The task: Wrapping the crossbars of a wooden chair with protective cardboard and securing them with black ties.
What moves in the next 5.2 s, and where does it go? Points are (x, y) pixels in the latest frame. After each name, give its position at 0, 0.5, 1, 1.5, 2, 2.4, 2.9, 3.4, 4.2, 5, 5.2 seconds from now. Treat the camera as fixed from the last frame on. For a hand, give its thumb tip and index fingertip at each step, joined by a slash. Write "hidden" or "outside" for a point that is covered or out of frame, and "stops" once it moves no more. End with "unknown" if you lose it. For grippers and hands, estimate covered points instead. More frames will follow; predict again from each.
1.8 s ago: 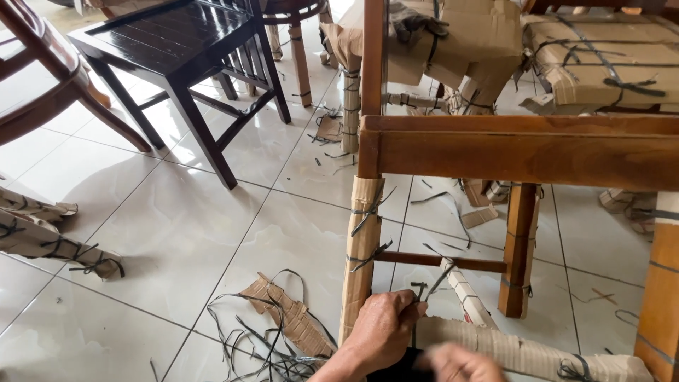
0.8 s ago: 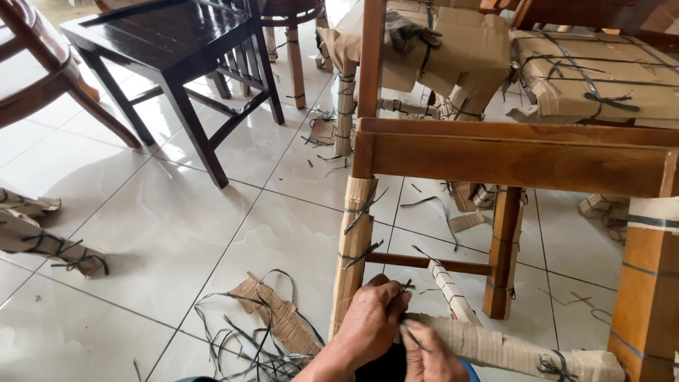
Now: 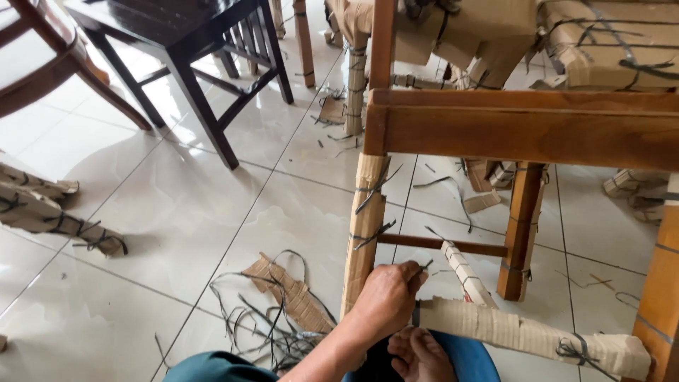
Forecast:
black plastic tie: (416, 310) (417, 297) (419, 297) (412, 293) (416, 305) (415, 299) (417, 298) (425, 292) (417, 304) (414, 313) (414, 312)
left hand: (427, 271)/(413, 285) (422, 279)/(434, 296) (432, 289)/(422, 305) (416, 281)/(390, 305) (415, 288)/(396, 312) (416, 313)/(396, 332) (423, 313)/(413, 323) (432, 304)/(420, 311) (431, 337)/(420, 338) (407, 317)/(397, 331) (407, 317)/(388, 343)
right hand: (414, 327)/(403, 330) (442, 310)/(432, 296) (443, 328)/(441, 307) (417, 292)/(421, 295) (429, 282)/(431, 288) (418, 268)/(418, 258) (423, 266)/(424, 276) (430, 274)/(434, 285) (443, 242)/(437, 249) (422, 367)/(413, 352) (403, 365)/(398, 369)

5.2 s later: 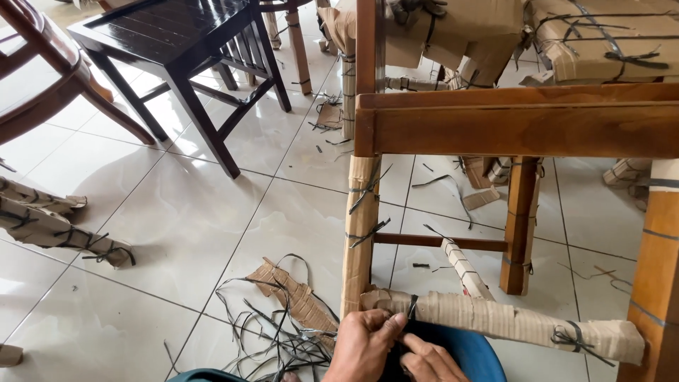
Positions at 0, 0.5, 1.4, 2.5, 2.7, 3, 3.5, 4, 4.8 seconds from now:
left hand: (405, 315)/(387, 342) (394, 317)/(389, 329) (390, 321)/(394, 313) (411, 328)/(404, 325) (412, 333)/(407, 329) (404, 325)/(398, 323) (407, 327)/(401, 326) (409, 328)/(404, 330) (413, 323)/(408, 328)
right hand: (403, 363)/(398, 367) (402, 356)/(390, 346) (402, 352)/(397, 320) (411, 338)/(409, 310) (408, 336)/(406, 318) (409, 343)/(409, 343) (413, 337)/(413, 331) (421, 344)/(420, 345) (420, 337)/(418, 353)

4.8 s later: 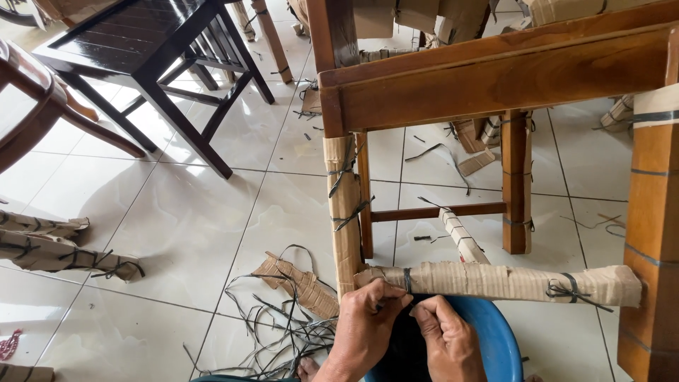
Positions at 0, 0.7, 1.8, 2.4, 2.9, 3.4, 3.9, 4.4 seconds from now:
left hand: (408, 296)/(404, 301) (399, 287)/(397, 291) (389, 307)/(398, 300) (405, 304)/(405, 306) (398, 298)/(401, 308) (399, 297)/(400, 307) (395, 301)/(390, 309) (401, 323)/(410, 319)
right hand: (418, 308)/(419, 324) (423, 306)/(419, 322) (424, 320)/(410, 302) (412, 318)/(406, 295) (411, 313)/(406, 318) (407, 301)/(401, 306) stops

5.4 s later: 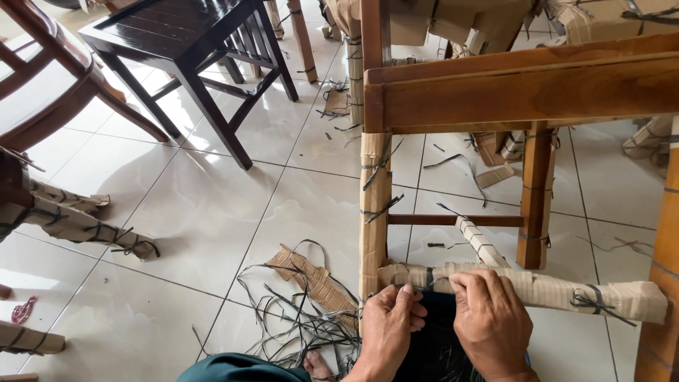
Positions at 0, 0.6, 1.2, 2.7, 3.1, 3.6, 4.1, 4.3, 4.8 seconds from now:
left hand: (409, 283)/(422, 300) (428, 290)/(426, 274) (420, 295)/(418, 301) (416, 296)/(420, 298) (414, 287)/(415, 292) (418, 296)/(426, 294) (430, 292)/(414, 298) (428, 290)/(419, 291) (413, 294)/(420, 287)
right hand: (454, 278)/(457, 281) (449, 285)/(452, 278) (445, 323)/(437, 305) (434, 313)/(423, 309) (446, 329)/(429, 333) (430, 299)/(444, 308) (432, 330)/(421, 322) (448, 309)/(426, 291) (441, 310)/(427, 300)

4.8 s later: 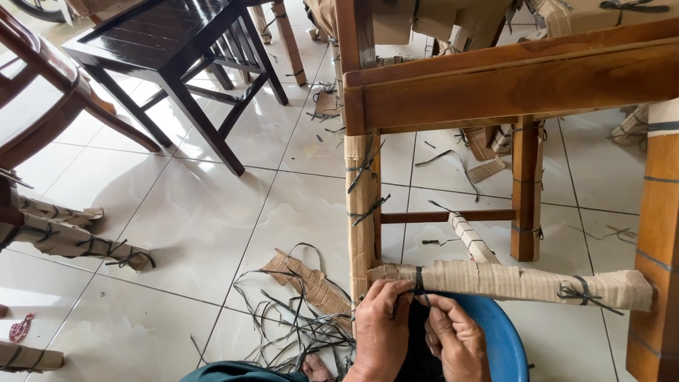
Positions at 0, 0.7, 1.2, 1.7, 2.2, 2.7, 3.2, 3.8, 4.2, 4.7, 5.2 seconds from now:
left hand: (405, 293)/(411, 285) (413, 300)/(414, 300) (410, 292)/(413, 299) (412, 290)/(410, 297) (411, 299)/(406, 304) (408, 299)/(403, 301) (408, 303)/(405, 304) (407, 313)/(404, 315) (419, 316)/(419, 309) (419, 317)/(416, 312) (416, 316)/(419, 317)
right hand: (433, 308)/(419, 298) (420, 315)/(417, 287) (422, 315)/(425, 294) (415, 300)/(407, 302) (424, 308)/(420, 297) (418, 297)/(412, 291) (421, 300)/(422, 290) (430, 296)/(429, 288) (430, 298)/(429, 289) (435, 299)/(432, 291) (431, 307)/(435, 297)

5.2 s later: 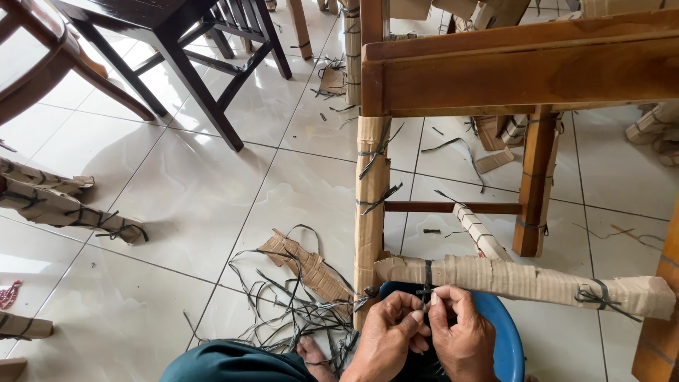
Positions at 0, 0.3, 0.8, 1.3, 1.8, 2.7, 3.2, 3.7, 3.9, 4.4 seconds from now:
left hand: (421, 311)/(424, 311) (422, 311)/(424, 310) (424, 309)/(425, 311) (424, 309)/(426, 312) (423, 312)/(425, 314) (420, 319)/(421, 320) (412, 343)/(427, 328) (423, 352)/(436, 341) (423, 339)/(431, 338) (422, 296)/(405, 283)
right hand: (436, 301)/(441, 292) (432, 299)/(437, 293) (440, 295)/(435, 291) (437, 288)/(430, 295) (435, 289)/(430, 291) (423, 292)/(417, 286) (424, 286)/(415, 299) (426, 294)/(413, 288) (433, 301)/(421, 290) (441, 292)/(430, 289)

